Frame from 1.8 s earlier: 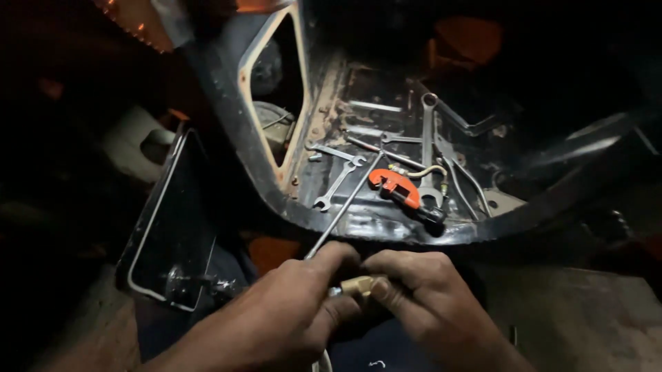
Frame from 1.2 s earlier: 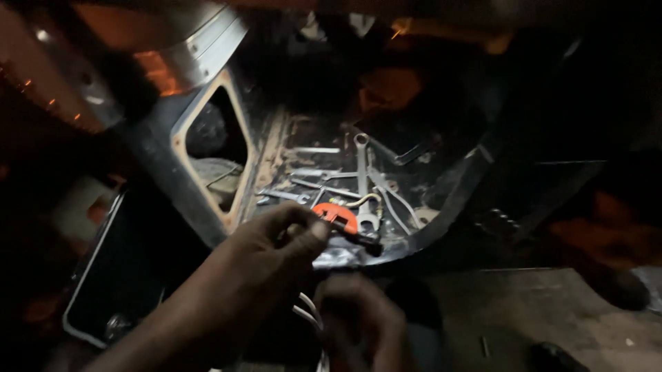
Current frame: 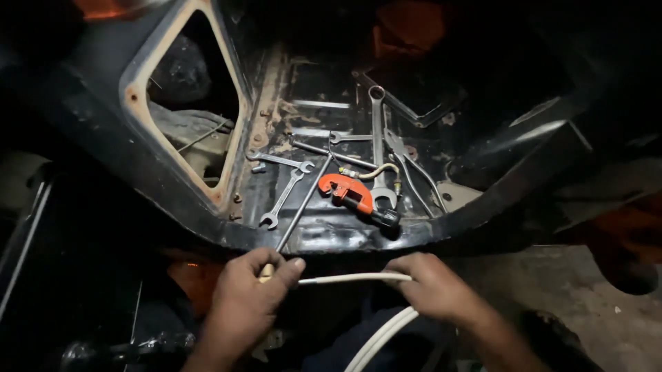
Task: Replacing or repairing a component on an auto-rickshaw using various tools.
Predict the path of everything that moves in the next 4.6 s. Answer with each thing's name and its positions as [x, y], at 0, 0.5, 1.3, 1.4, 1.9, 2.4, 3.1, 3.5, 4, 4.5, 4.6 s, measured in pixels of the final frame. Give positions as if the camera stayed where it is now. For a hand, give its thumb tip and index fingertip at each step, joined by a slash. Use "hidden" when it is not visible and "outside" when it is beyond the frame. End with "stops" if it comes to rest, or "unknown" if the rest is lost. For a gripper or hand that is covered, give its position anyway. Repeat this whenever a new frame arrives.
coiled white tube with brass fitting: [378, 276] [374, 294] [352, 286] [345, 287] [337, 285] [339, 291] [370, 288] [356, 293] [347, 282] [354, 287] [357, 286]
small double open-ended wrench: [284, 196] [284, 196] [284, 196] [275, 196] [280, 187] [244, 325] [242, 334] [294, 196] [274, 181] stops
medium double open-ended wrench: [364, 137] [364, 137] [364, 137] [364, 137] [364, 137] [364, 137] [364, 137] [364, 137] [354, 134] [375, 111] [377, 128]
left hand: [304, 259]/[294, 281] [327, 253]/[307, 260] [283, 283]/[267, 290] [277, 283]/[261, 291] [266, 281]/[251, 293] [219, 245]/[256, 282] [240, 239]/[267, 278] [276, 278]/[266, 294] [271, 268]/[273, 270] [276, 264]/[273, 276] [278, 260]/[274, 275]
right hand: [406, 282]/[390, 274] [395, 316]/[383, 302] [323, 192]/[312, 186] [303, 187]/[290, 175] [290, 181]/[287, 179] [294, 358]/[256, 318] [260, 353]/[257, 336] [314, 208]/[295, 190] [368, 130]/[362, 125] [392, 101]/[388, 95] [396, 121]/[389, 112]

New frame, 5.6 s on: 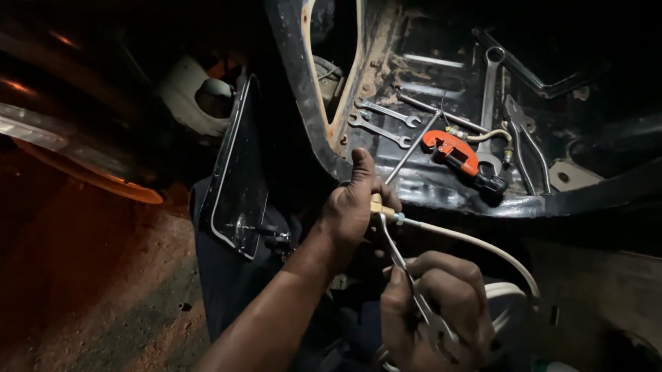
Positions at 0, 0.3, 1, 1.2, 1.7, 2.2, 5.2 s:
coiled white tube with brass fitting: [476, 242] [480, 246] [506, 260] [498, 255] [470, 248] [466, 300] [416, 296]
small double open-ended wrench: [380, 131] [380, 131] [380, 131] [380, 131] [381, 131] [449, 111] hidden
medium double open-ended wrench: [411, 279] [369, 283] [376, 279] [331, 286] hidden hidden hidden
left hand: [357, 145]/[396, 210] [374, 154]/[395, 209] [403, 187]/[409, 204] [398, 180]/[405, 204] [411, 197]/[380, 217] [428, 223]/[403, 215] [457, 261]/[428, 244]
right hand: [391, 268]/[413, 273] [366, 269]/[370, 251] [381, 242]/[400, 198] [382, 235]/[394, 199] [415, 140]/[410, 131] [439, 110]/[438, 111] outside/[532, 356]

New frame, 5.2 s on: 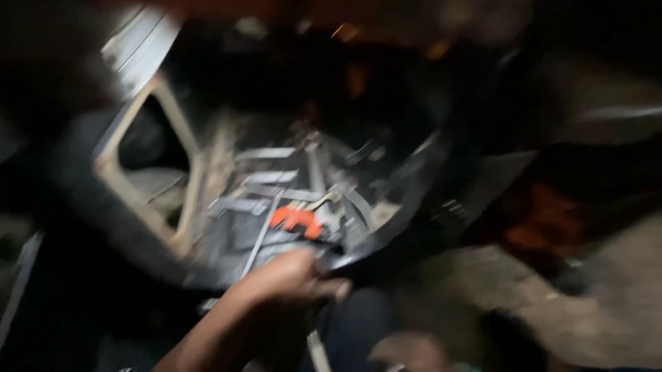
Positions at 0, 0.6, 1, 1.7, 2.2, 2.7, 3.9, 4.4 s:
coiled white tube with brass fitting: [318, 351] outside outside outside outside outside [282, 355] outside
small double open-ended wrench: hidden [353, 290] [346, 299] [346, 305] [346, 310] [336, 296] hidden [335, 304]
left hand: [341, 302]/[318, 295] [360, 283]/[337, 294] [359, 301]/[338, 293] [357, 296]/[346, 298] [369, 282]/[343, 280] [364, 280]/[352, 278] [284, 268]/[282, 294] [340, 280]/[334, 297]
right hand: outside/[428, 362] [378, 279]/[381, 269] [381, 304]/[379, 279] outside/[348, 364] [379, 316]/[367, 295] [387, 304]/[368, 274] [377, 318]/[366, 300] [380, 318]/[355, 274]

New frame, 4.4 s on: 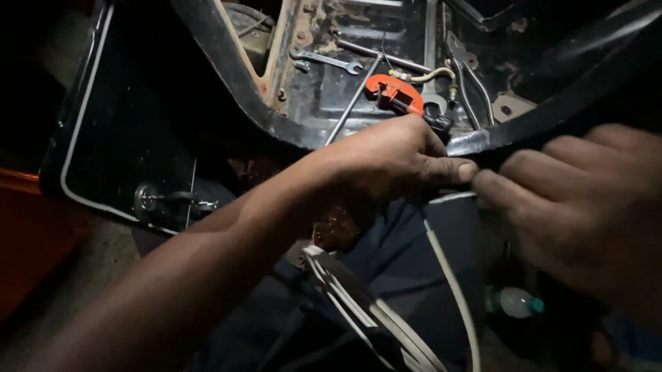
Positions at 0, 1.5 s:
coiled white tube with brass fitting: [460, 298] [399, 265]
left hand: [474, 171]/[444, 191] [388, 179]/[389, 194]
right hand: [499, 223]/[478, 171] [431, 198]/[419, 182]

